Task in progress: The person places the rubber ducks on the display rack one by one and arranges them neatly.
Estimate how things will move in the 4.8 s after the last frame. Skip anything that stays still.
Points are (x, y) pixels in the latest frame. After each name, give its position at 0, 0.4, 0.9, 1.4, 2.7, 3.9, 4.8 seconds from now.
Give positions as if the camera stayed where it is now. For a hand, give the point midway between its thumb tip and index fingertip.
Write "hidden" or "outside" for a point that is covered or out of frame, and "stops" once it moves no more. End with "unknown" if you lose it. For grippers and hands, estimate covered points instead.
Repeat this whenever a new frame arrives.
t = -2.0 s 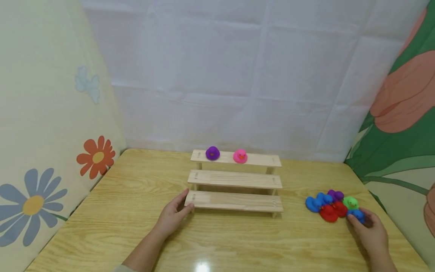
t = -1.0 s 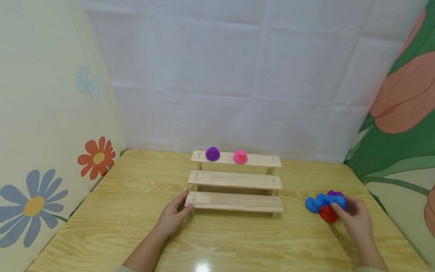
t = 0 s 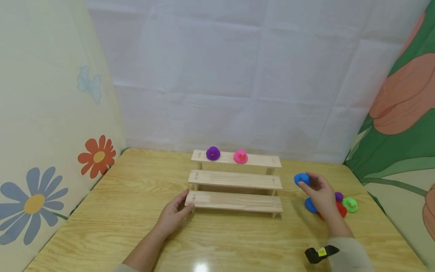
blue rubber duck: (302, 180) (290, 168) (276, 160) (267, 160) (263, 158) stops
right hand: (287, 175) (275, 164) (262, 157) (252, 155) (249, 155) (272, 167) (304, 195)

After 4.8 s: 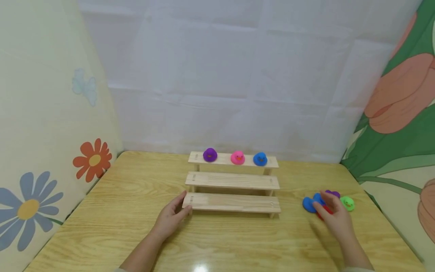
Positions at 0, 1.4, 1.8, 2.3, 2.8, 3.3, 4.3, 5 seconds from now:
red rubber duck: (322, 214) (325, 213) (326, 216) (326, 216) (326, 216) (325, 214) (307, 202) (284, 188)
right hand: (301, 195) (311, 209) (309, 208) (309, 209) (309, 211) (308, 209) (291, 197) (269, 184)

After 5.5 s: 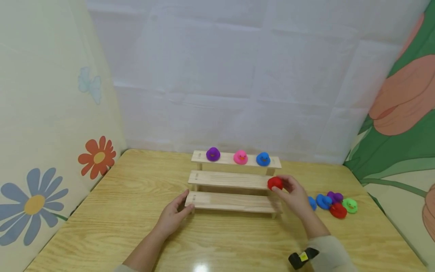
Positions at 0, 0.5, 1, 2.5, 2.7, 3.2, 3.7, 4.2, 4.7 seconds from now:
red rubber duck: (275, 184) (265, 180) (250, 178) (214, 175) (212, 176) stops
right hand: (260, 180) (250, 177) (235, 176) (197, 172) (196, 172) (194, 172) (194, 172) (197, 172) (206, 174)

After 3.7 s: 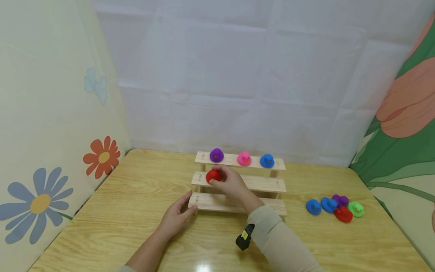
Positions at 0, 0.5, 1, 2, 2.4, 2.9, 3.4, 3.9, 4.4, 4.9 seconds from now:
right hand: (197, 173) (200, 173) (209, 176) (234, 179) (249, 181) (270, 183) (285, 188) (295, 193) (297, 199) (297, 201)

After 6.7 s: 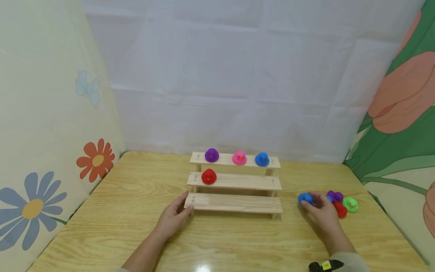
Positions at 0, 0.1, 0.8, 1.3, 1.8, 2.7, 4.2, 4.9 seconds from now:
blue rubber duck: (305, 199) (305, 199) (299, 189) (290, 184) (280, 179) (259, 179) (239, 179) (238, 179)
right hand: (290, 194) (289, 193) (284, 184) (275, 178) (265, 176) (245, 176) (222, 175) (222, 175)

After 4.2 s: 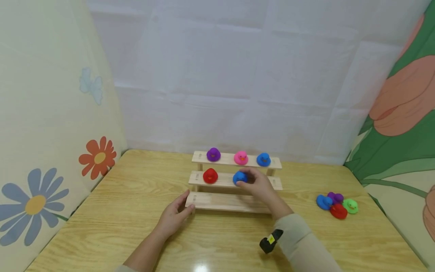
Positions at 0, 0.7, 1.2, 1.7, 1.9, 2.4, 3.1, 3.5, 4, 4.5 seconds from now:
right hand: (224, 175) (223, 175) (224, 175) (231, 177) (235, 178) (246, 181) (265, 183) (281, 186) (298, 191) (309, 195)

